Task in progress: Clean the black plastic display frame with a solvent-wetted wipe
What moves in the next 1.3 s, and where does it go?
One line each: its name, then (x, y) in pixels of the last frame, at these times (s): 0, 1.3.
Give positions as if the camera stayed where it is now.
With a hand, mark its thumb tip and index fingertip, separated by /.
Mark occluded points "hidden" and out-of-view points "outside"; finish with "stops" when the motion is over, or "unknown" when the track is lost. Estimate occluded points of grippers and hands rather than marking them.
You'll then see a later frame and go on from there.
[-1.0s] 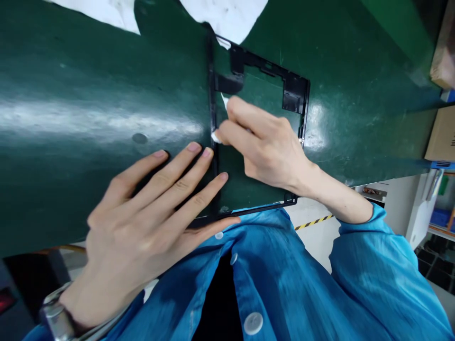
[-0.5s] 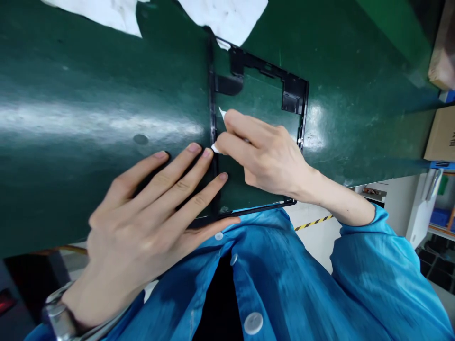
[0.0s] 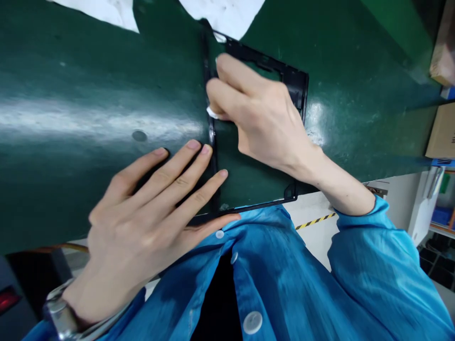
small folded white wipe: (212, 112) (217, 149)
left hand: (213, 205)/(224, 173) (237, 209)/(216, 123)
right hand: (235, 109)/(228, 125) (223, 140)/(227, 156)

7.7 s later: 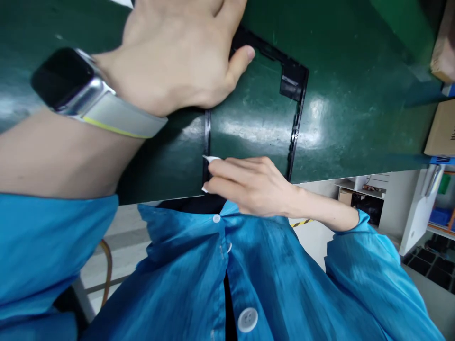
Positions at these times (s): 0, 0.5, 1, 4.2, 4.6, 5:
black plastic display frame: hidden (259, 125) (259, 125) (259, 125) (255, 116) (253, 112)
small folded white wipe: (208, 170) (268, 182) (262, 173) (251, 183) (227, 164) (209, 162)
right hand: (217, 181)/(214, 187) (274, 172)/(257, 165) (272, 189)/(262, 167) (246, 192)/(244, 192) (235, 163)/(222, 162) (228, 165)/(216, 170)

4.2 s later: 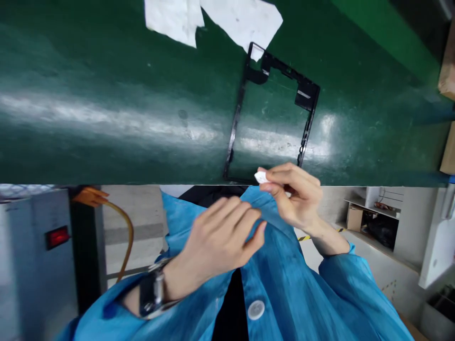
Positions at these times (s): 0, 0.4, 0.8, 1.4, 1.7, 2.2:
black plastic display frame: (270, 125) (269, 123) (268, 119) (267, 114) stops
small folded white wipe: (262, 177) (242, 162) (228, 159) (228, 165) (229, 170) (232, 148)
left hand: (253, 214)/(249, 211) (237, 189)/(239, 128) (232, 179)/(237, 125) (229, 175)/(238, 126) (232, 175)/(239, 125) (234, 178)/(238, 124)
right hand: (257, 186)/(255, 184) (249, 161)/(238, 160) (243, 162)/(232, 167) (241, 158)/(237, 167) (240, 160)/(236, 167) (243, 154)/(239, 160)

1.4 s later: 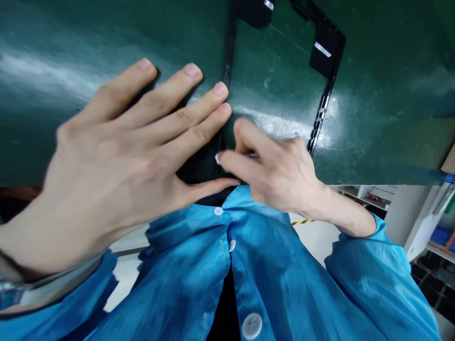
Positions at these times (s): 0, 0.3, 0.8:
small folded white wipe: (218, 158) (220, 165) (224, 136)
right hand: (235, 152)/(231, 160) (235, 154)/(228, 160) (239, 145)/(233, 151)

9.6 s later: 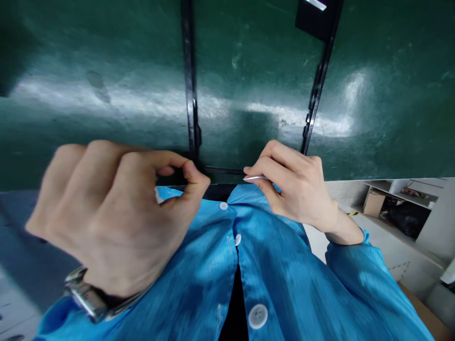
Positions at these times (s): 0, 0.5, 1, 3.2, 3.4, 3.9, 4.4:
black plastic display frame: (257, 66) (239, 60) (239, 60) (239, 60) (229, 62) (221, 105) (207, 107)
small folded white wipe: hidden hidden outside (280, 178) (288, 161) (202, 109) (113, 69)
pink-handled metal scraper tool: (256, 177) (268, 173) (312, 138) hidden hidden hidden hidden
right hand: (254, 171)/(251, 175) (250, 174)/(247, 165) (320, 131)/(284, 129) (274, 181)/(242, 166) (280, 160)/(249, 137) (194, 116)/(187, 110) (106, 18)/(147, 79)

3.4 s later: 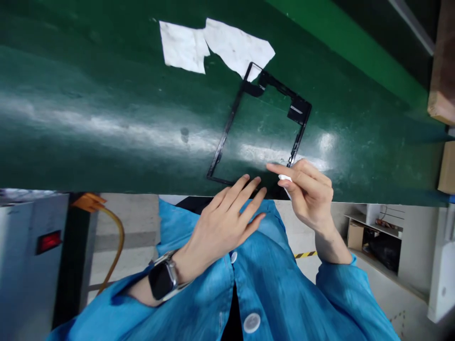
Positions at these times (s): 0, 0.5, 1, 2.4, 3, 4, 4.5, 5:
black plastic display frame: (259, 133) (248, 149) (243, 150) (232, 144) (236, 149) hidden hidden hidden
small folded white wipe: (285, 180) (238, 150) (194, 128) (185, 132) (196, 147) (194, 121) (198, 136) (199, 135)
left hand: (262, 212)/(265, 188) (243, 217)/(233, 183) (224, 212)/(211, 176) (221, 211)/(210, 174) (216, 213)/(210, 177) unknown
right hand: (280, 180)/(265, 166) (236, 154)/(227, 150) (204, 111)/(207, 133) (189, 120)/(202, 139) (210, 139)/(207, 150) (203, 107)/(206, 135) (199, 117)/(206, 137) (202, 119)/(206, 141)

